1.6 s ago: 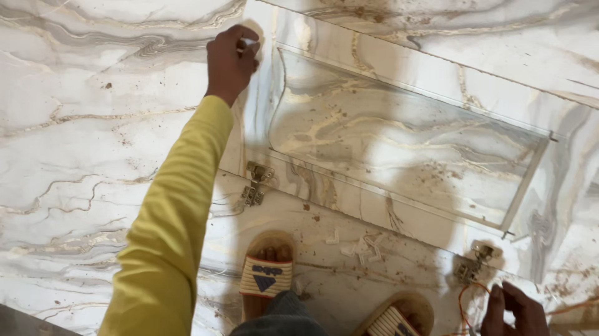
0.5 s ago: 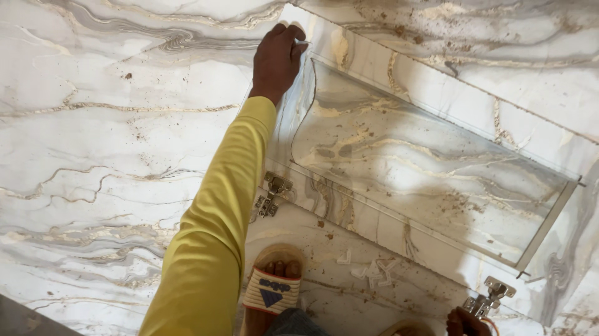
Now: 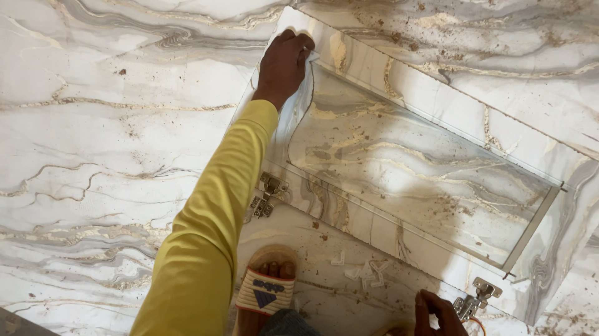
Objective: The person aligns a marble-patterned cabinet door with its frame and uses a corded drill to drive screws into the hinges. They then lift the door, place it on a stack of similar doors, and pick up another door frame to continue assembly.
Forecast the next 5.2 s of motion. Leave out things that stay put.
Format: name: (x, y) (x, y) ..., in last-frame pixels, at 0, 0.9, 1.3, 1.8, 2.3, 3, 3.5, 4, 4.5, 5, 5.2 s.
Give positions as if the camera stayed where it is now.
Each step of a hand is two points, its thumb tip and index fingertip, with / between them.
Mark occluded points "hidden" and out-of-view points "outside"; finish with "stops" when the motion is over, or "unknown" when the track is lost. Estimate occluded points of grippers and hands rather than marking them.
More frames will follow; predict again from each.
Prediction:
white plastic corner clip: hidden hidden (341, 254) (259, 166) (257, 163) (265, 159) (258, 154) (257, 162) (255, 155) stops
white plastic corner clip: hidden hidden hidden (402, 288) hidden hidden hidden (409, 267) (500, 228) (590, 189) (583, 190)
left hand: (304, 49)/(311, 42) (335, 266)/(348, 255) (340, 262)/(346, 249) (257, 173)/(261, 164) (268, 169)/(261, 155) (250, 163)/(256, 155) (269, 160)/(253, 147) (263, 167)/(259, 156) (259, 163)/(261, 158) (240, 175)/(227, 158) (238, 174)/(223, 167)
right hand: (418, 296)/(424, 291) (375, 276)/(384, 258) (382, 276)/(393, 267) (400, 286)/(412, 274) (434, 280)/(443, 272) (463, 270)/(468, 264) (447, 262)/(459, 251) (417, 266)/(428, 254) (530, 247)/(530, 242) (596, 190)/outside (590, 192)/(595, 187)

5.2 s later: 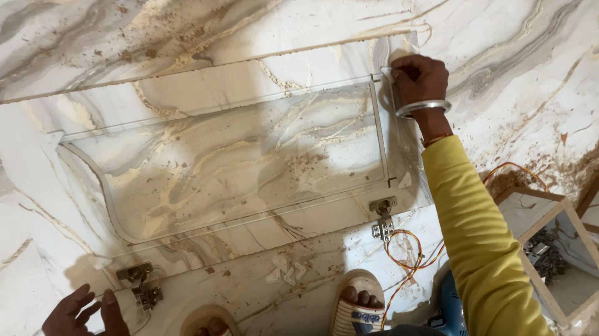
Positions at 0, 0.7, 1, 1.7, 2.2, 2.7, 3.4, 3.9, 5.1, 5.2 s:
blue corded drill: (451, 303) (451, 303) (451, 303) (451, 303) (451, 303) (451, 303) (451, 303) (461, 308) outside outside
left hand: (104, 285)/(84, 291) (244, 292)/(239, 280) (279, 301)/(285, 287) (404, 271)/(402, 227) (479, 253)/(477, 239) (444, 232)/(443, 222) (397, 204)/(402, 220) (394, 195)/(396, 204) (397, 203)/(403, 217) (398, 204)/(403, 218)
right hand: (394, 69)/(395, 63) (437, 141)/(438, 131) (475, 287)/(486, 280) (498, 230)/(510, 218) (484, 234)/(491, 225) (518, 244)/(518, 241) (483, 299)/(499, 296) (424, 309)/(457, 314) outside/(479, 319) outside/(477, 318)

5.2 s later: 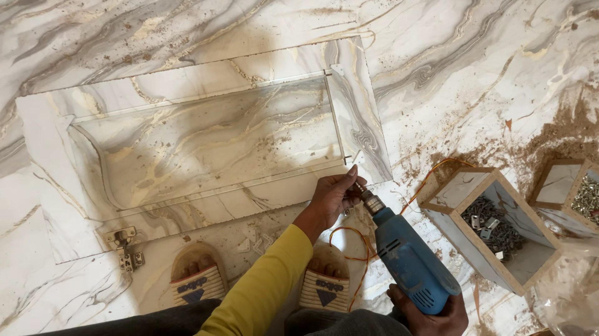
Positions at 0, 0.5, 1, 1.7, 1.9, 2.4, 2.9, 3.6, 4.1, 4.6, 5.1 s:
blue corded drill: (410, 259) (414, 258) (437, 258) (437, 246) (437, 236) (431, 219) (432, 211) (426, 192) (414, 179) (406, 171) (398, 168)
left hand: (354, 170)/(362, 184) (371, 178)/(377, 184) (351, 162)/(342, 147) (360, 172)/(365, 156) (359, 168)/(366, 153) (361, 167)/(368, 152) (361, 167)/(368, 155) (361, 164)/(366, 156) (359, 164)/(366, 152) stops
right hand: (394, 289)/(428, 268) (418, 280)/(429, 261) (442, 284)/(454, 259) (436, 269)/(452, 248) (438, 255)/(455, 235) (432, 239)/(455, 213) (432, 230)/(457, 205) (425, 210)/(451, 181) (417, 199)/(436, 158) (411, 192)/(419, 149) (410, 190)/(411, 146)

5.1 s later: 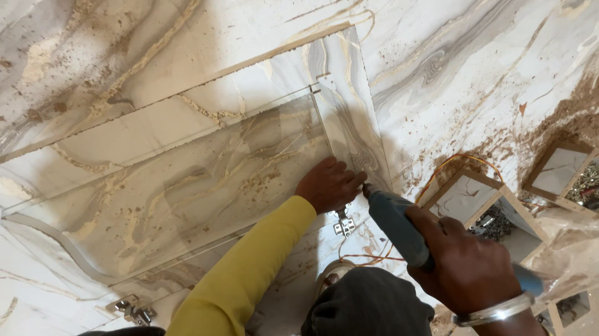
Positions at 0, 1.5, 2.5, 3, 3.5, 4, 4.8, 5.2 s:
blue corded drill: (399, 227) (428, 305) (425, 295) (423, 294) (432, 279) (428, 255) (419, 242) (411, 241)
left hand: (356, 192)/(361, 178) (349, 206)/(356, 210) (345, 206)/(362, 208) (347, 203)/(360, 209) (361, 198)/(374, 197) (363, 190)/(375, 187) (362, 191)/(374, 188) (346, 192)/(354, 209)
right hand: (412, 264)/(414, 209) (424, 334)/(448, 297) (424, 323)/(444, 286) (420, 321)/(440, 284) (429, 305)/(452, 269) (429, 282)/(442, 237) (425, 275)/(433, 224) (424, 279)/(424, 216)

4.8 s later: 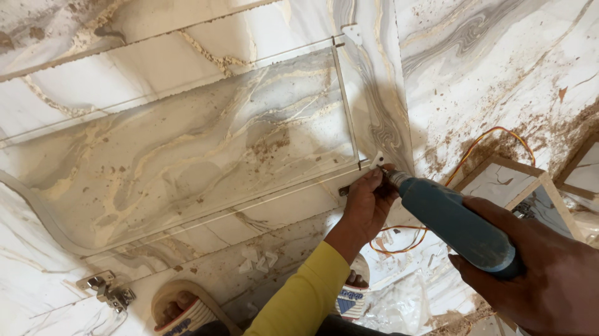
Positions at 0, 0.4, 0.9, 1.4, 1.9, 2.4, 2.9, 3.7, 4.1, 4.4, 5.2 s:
blue corded drill: (453, 222) (443, 221) (436, 224) (428, 212) (455, 267) (395, 293) (295, 295) (133, 269) (128, 251) (135, 217) outside
left hand: (378, 171)/(392, 168) (364, 164)/(371, 185) (356, 126)/(342, 140) (352, 121)/(338, 137) (353, 125)/(340, 137) (175, 163)/(190, 159) (142, 217)/(154, 219) (24, 243)/(61, 232) (24, 227)/(54, 216) (21, 221)/(53, 219) outside
right hand: (459, 261)/(471, 201) (460, 265)/(460, 192) (454, 268)/(453, 194) (444, 246)/(427, 179) (460, 309)/(474, 247) (397, 335)/(420, 279) outside/(304, 268) (170, 301)/(124, 247) (160, 283)/(115, 227) (159, 256)/(136, 191) outside

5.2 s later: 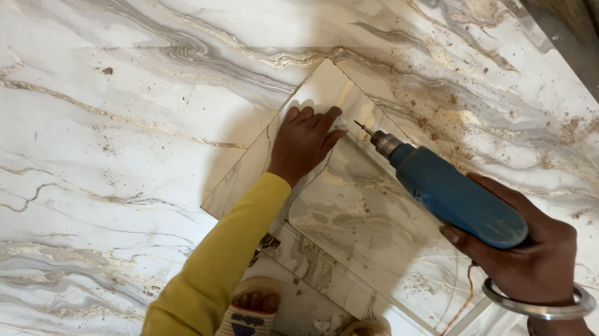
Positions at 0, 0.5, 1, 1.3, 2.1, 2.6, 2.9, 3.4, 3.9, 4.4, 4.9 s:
blue corded drill: (451, 194) (436, 169) (432, 163) (422, 154) (386, 130) (377, 134) (373, 132) (402, 140) (403, 159) (404, 158) (407, 185)
left hand: (342, 131)/(337, 111) (342, 129)/(337, 109) (342, 129)/(338, 110) (342, 130)/(337, 111) (341, 129)/(335, 107) (339, 128)/(334, 105) (340, 130)/(335, 108) (342, 130)/(336, 108) (285, 120)/(294, 112) (298, 118)/(312, 115) (308, 109)/(319, 115)
right hand: (452, 230)/(478, 180) (440, 207)/(458, 150) (435, 202)/(453, 141) (426, 196)/(434, 130) (403, 167)/(391, 105) (401, 170)/(388, 102) (396, 160)/(378, 102) (427, 177)/(412, 114) (405, 191)/(416, 136) (403, 193)/(422, 132) (406, 226)/(421, 157)

